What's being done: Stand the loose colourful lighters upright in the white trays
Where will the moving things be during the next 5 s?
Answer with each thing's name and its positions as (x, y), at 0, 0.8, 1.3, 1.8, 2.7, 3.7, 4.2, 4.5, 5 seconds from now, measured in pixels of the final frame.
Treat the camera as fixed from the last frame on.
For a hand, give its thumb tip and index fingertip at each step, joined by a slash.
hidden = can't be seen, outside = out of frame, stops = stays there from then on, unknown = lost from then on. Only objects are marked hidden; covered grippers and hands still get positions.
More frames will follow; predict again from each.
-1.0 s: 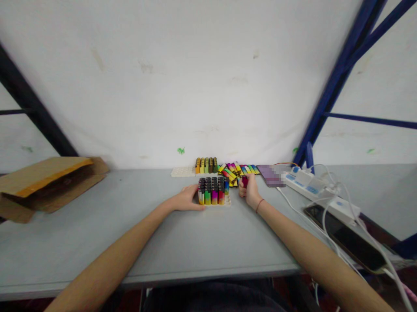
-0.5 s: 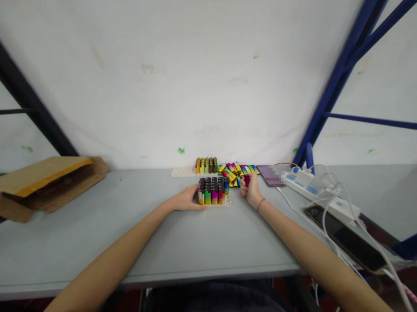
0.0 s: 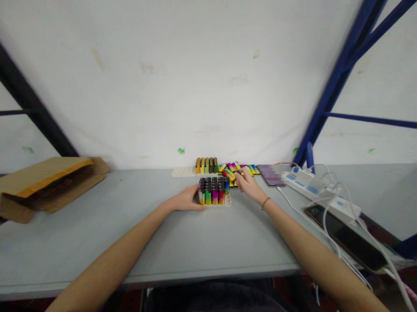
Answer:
magenta lighter: (240, 175) (227, 187) (227, 187) (227, 187) (227, 187) (227, 187) (227, 187) (227, 187) hidden
green-yellow lighter: hidden hidden (256, 180) (258, 178) (248, 179) (244, 180) (243, 177) (240, 174) (230, 192)
right hand: (234, 173)/(236, 177) (236, 176)/(234, 175) (254, 182)/(255, 186) (256, 181)/(256, 182) (249, 168)/(247, 181) (243, 171)/(244, 183) (242, 168)/(241, 177) (233, 175)/(233, 176) (227, 188)/(229, 184)

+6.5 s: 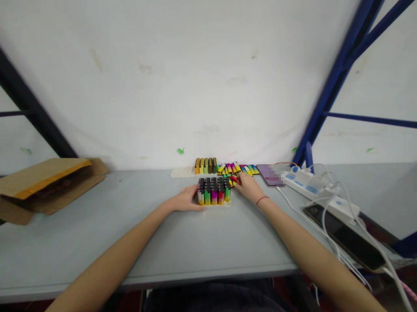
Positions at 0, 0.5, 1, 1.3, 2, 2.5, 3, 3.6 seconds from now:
red-yellow lighter: (235, 179) (238, 175) (243, 181) (244, 182) (248, 180) (237, 175) (230, 195) (228, 196)
right hand: (237, 183)/(236, 182) (234, 177)/(232, 176) (243, 170)/(242, 185) (246, 172)/(243, 185) (249, 172)/(247, 183) (233, 177)/(235, 180) (229, 194)/(229, 189) (228, 189)/(229, 185)

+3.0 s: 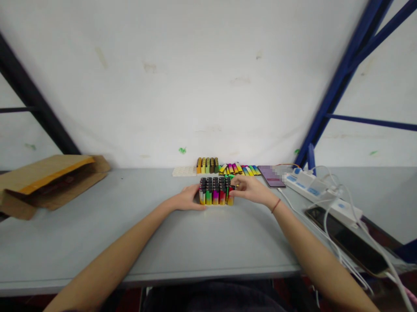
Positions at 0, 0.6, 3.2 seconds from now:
white slotted tray: (185, 172) (185, 172) (203, 196)
right hand: (230, 194)/(231, 189) (230, 189)/(231, 185) (212, 207)/(206, 197)

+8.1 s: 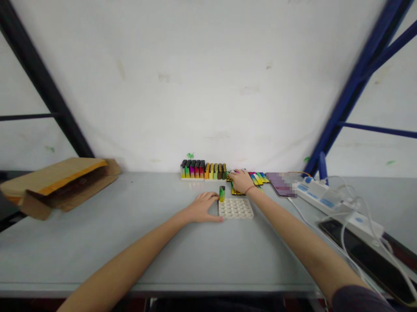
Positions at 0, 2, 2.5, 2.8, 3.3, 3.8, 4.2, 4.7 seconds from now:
grey-yellow lighter: hidden hidden hidden hidden (238, 190) (226, 196) (222, 199) (222, 199)

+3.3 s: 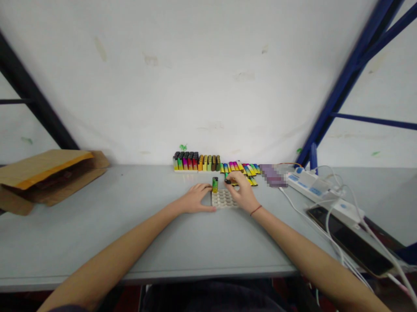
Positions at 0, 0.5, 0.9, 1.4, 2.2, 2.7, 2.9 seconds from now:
grey-yellow lighter: (231, 181) (219, 187) (214, 190) stops
right hand: (227, 182)/(226, 181) (215, 190)/(216, 185) (222, 185)/(216, 180) (248, 181)/(250, 184) (231, 184)/(233, 185) (231, 185)/(234, 184) (234, 182)/(233, 179)

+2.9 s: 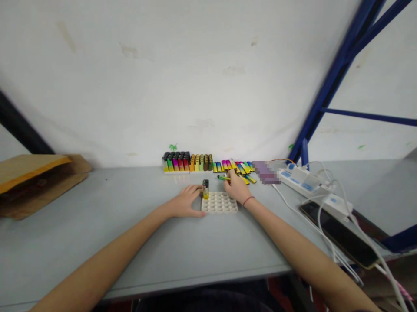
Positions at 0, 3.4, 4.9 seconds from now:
green-yellow lighter: (223, 179) hidden (207, 195)

